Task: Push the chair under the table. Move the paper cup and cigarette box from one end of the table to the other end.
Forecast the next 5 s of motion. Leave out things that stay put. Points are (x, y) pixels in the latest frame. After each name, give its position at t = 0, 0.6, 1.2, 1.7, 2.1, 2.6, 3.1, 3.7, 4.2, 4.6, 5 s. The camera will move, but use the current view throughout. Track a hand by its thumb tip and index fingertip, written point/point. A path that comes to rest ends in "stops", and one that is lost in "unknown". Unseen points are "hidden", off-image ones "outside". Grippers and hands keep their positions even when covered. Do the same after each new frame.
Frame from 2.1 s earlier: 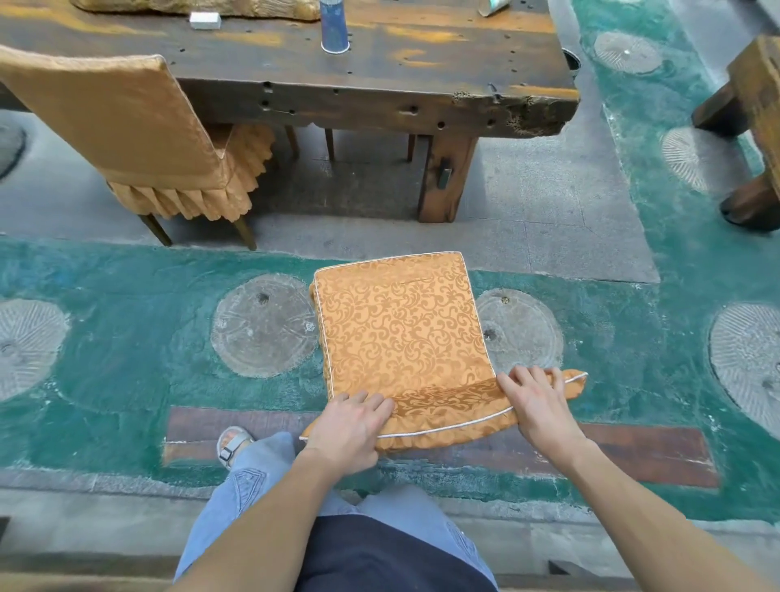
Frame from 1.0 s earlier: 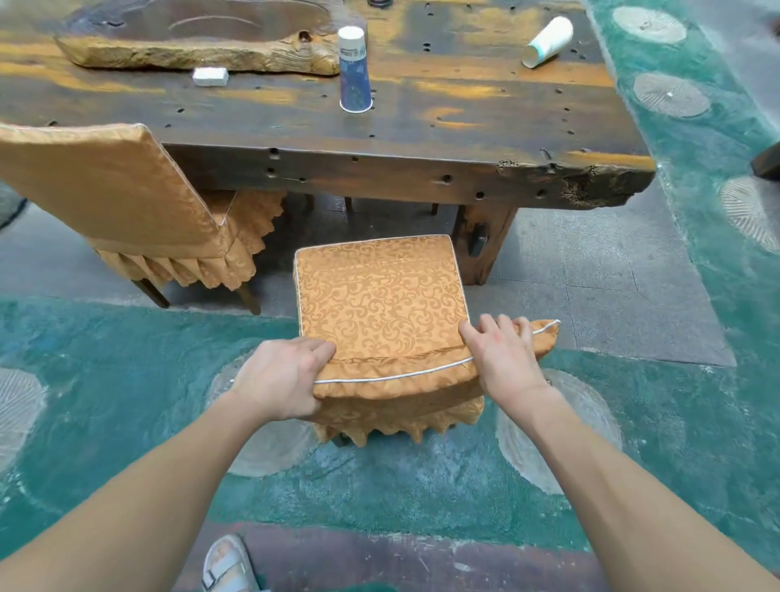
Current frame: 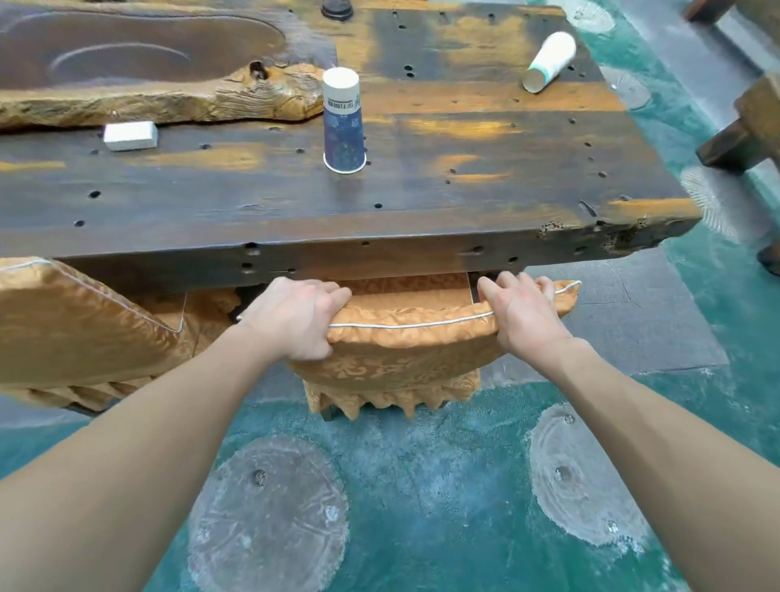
chair with orange patterned cover: (400, 342) (401, 304) (403, 305) (399, 305) (405, 302) (413, 303) (402, 298) stops
blue paper cup: (342, 122) (342, 122) (342, 122) (342, 122) (342, 122) (342, 122) (342, 122) (337, 138) (202, 124) (19, 116) outside
left hand: (327, 346)/(332, 315) (336, 289)/(341, 260) (346, 285)/(350, 258) (346, 281)/(351, 256) (343, 282)/(354, 257) (337, 289)/(342, 263) (314, 197)/(315, 203) (217, 185)/(220, 192) (129, 51)/(125, 71) outside outside
right hand: (517, 318)/(491, 300) (501, 269)/(482, 252) (507, 267)/(486, 250) (508, 270)/(487, 252) (507, 273)/(488, 254) (494, 285)/(477, 254) (434, 237)/(423, 225) (331, 112)/(332, 91) (234, 110)/(226, 137) (58, 126)/(87, 146) (37, 154)/(53, 131)

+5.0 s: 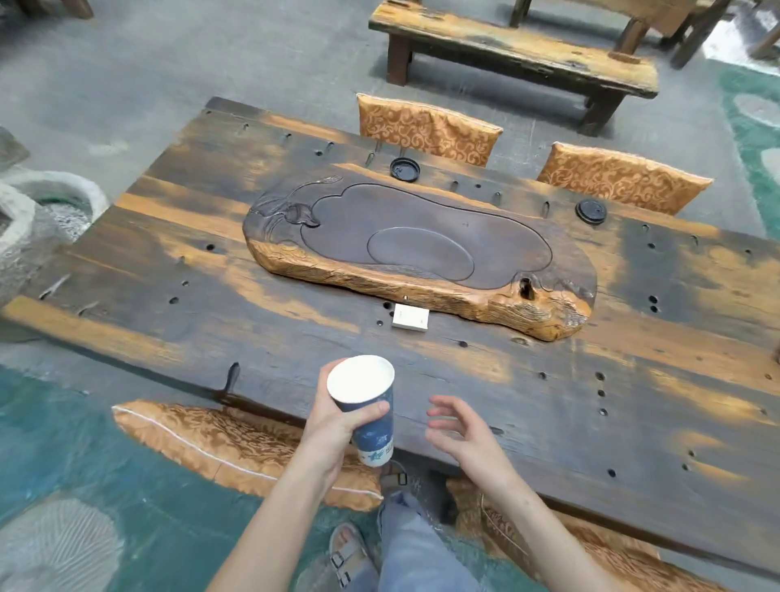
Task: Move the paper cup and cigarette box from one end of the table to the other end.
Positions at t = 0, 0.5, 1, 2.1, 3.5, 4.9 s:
blue paper cup: (366, 410) (488, 340) (489, 331) (302, 334) outside (124, 38)
white cigarette box: (411, 317) (411, 317) (413, 317) (198, 376) outside outside
left hand: (390, 414)/(358, 366) (413, 352)/(400, 314) (408, 330)/(422, 306) (208, 349)/(209, 357) outside outside
right hand: (423, 437)/(428, 404) (464, 359)/(496, 325) (465, 341)/(495, 318) (268, 371)/(304, 324) outside (110, 43)/(138, 41)

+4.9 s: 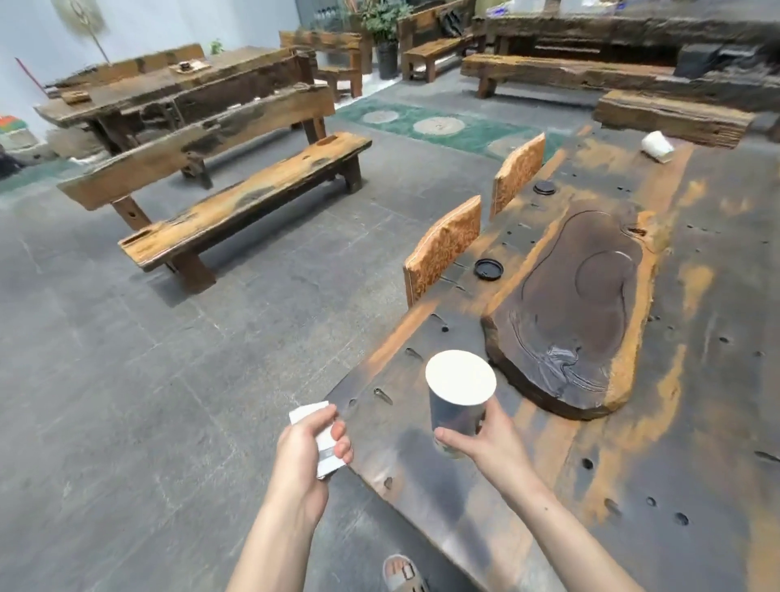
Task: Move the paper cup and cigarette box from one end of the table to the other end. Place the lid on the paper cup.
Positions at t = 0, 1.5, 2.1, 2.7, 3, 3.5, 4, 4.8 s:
blue paper cup: (458, 400) (385, 254) (455, 249) (464, 275) (469, 290) stops
white cigarette box: (319, 439) (329, 211) (431, 190) (476, 196) (478, 200) (477, 204) (473, 205) (471, 211)
black plastic cup lid: (487, 269) (487, 269) (487, 269) (487, 269) (487, 269) (487, 269) (496, 268) (481, 213)
left hand: (340, 413)/(332, 414) (343, 212)/(341, 207) (440, 196)/(441, 189) (480, 203)/(483, 197) (484, 207)/(485, 202) (484, 210)/(484, 209) (492, 197)/(489, 217) (499, 202)/(499, 226)
right hand: (434, 435)/(459, 387) (365, 256)/(399, 256) (437, 244)/(471, 256) (457, 260)/(464, 286) (464, 274)/(471, 301) (448, 268)/(448, 265) (489, 274)/(481, 272) (479, 216)/(462, 217)

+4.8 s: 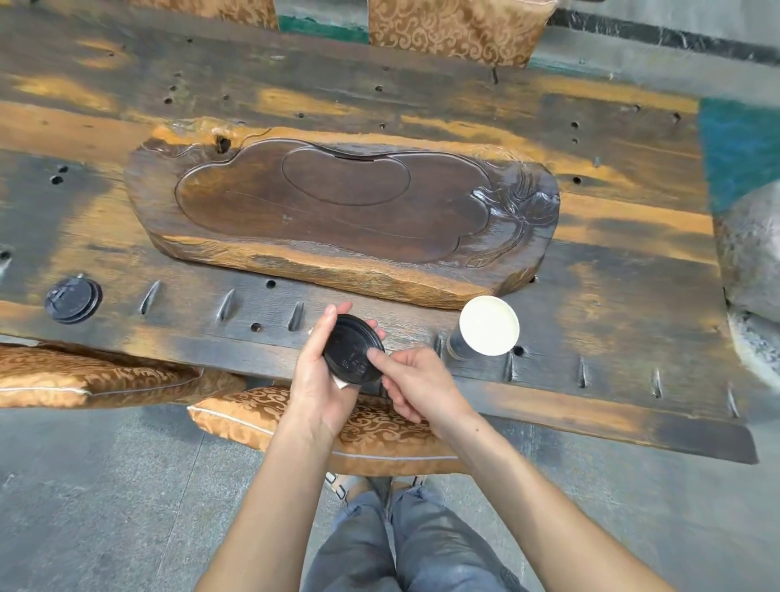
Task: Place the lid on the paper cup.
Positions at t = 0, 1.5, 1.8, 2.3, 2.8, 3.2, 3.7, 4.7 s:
blue paper cup: (483, 330) (103, 411) outside outside (33, 242) outside stops
white cigarette box: (342, 377) outside outside outside outside outside outside outside
black plastic cup lid: (352, 349) outside outside outside outside outside outside outside
black plastic cup lid: (73, 299) (73, 299) (73, 299) (73, 299) (73, 299) (73, 299) (70, 298) outside
left hand: (338, 310)/(356, 310) outside outside outside outside outside outside outside
right hand: (370, 349)/(385, 385) (114, 440)/(173, 360) (22, 442)/(80, 365) (44, 304)/(117, 263) (102, 273)/(172, 249) (120, 324)/(184, 297) (22, 315)/(44, 272) outside

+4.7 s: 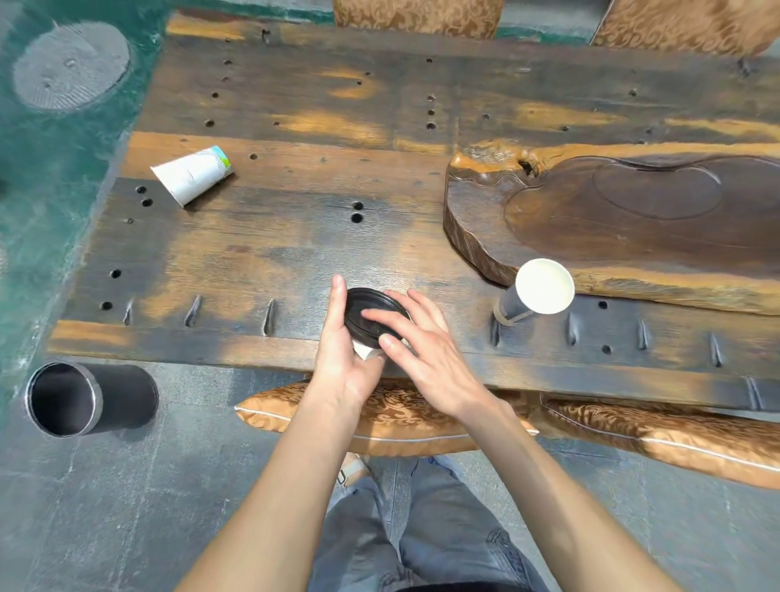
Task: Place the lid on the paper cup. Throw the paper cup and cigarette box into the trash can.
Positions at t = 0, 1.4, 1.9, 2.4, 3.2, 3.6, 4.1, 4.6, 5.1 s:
blue paper cup: (534, 292) (219, 323) (81, 331) (87, 221) (49, 189) stops
white cigarette box: (363, 349) (121, 368) outside outside outside outside outside outside outside
black plastic cup lid: (373, 321) (117, 333) outside outside outside outside outside outside outside
black plastic cup lid: (375, 315) (137, 324) outside outside (10, 229) outside (18, 220) (14, 224) (2, 230)
white paper cup with green base: (191, 175) (191, 175) (191, 175) (191, 175) (190, 170) (214, 171) (199, 131) (195, 226) (193, 226)
left hand: (346, 277)/(389, 294) (53, 291)/(119, 298) outside outside outside outside outside/(2, 188) outside outside
right hand: (386, 331)/(370, 307) (233, 347)/(233, 277) (119, 351)/(124, 284) (125, 252)/(131, 190) (99, 157)/(133, 174) (160, 175)/(172, 167) (94, 123)/(119, 108) (106, 227)/(135, 172) (96, 233)/(120, 156)

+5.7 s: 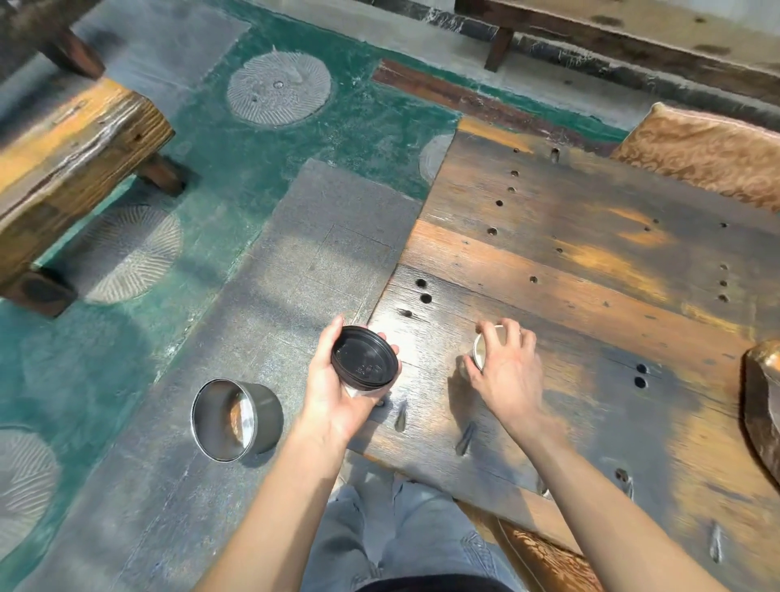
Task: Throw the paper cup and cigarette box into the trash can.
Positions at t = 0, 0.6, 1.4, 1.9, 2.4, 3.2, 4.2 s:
blue paper cup: (485, 350) (314, 383) (26, 444) (43, 368) (7, 383) (41, 456) hidden
white cigarette box: (355, 391) (182, 448) outside outside outside (33, 416) (227, 422)
black plastic cup lid: (364, 361) (190, 413) outside outside outside (48, 420) hidden
black plastic cup lid: (366, 356) (190, 405) outside outside outside (52, 421) hidden
white paper cup with green base: (491, 344) (371, 357) (159, 398) (157, 366) (132, 395) (121, 476) hidden
left hand: (350, 316)/(377, 333) (165, 369)/(202, 375) outside outside/(6, 352) outside/(3, 343) (60, 403)/(93, 400) (236, 414)/(246, 409)
right hand: (466, 359)/(483, 331) (331, 374)/(345, 344) (86, 426)/(99, 393) (92, 368)/(114, 344) (63, 384)/(93, 369) (76, 457)/(110, 462) (236, 422)/(239, 427)

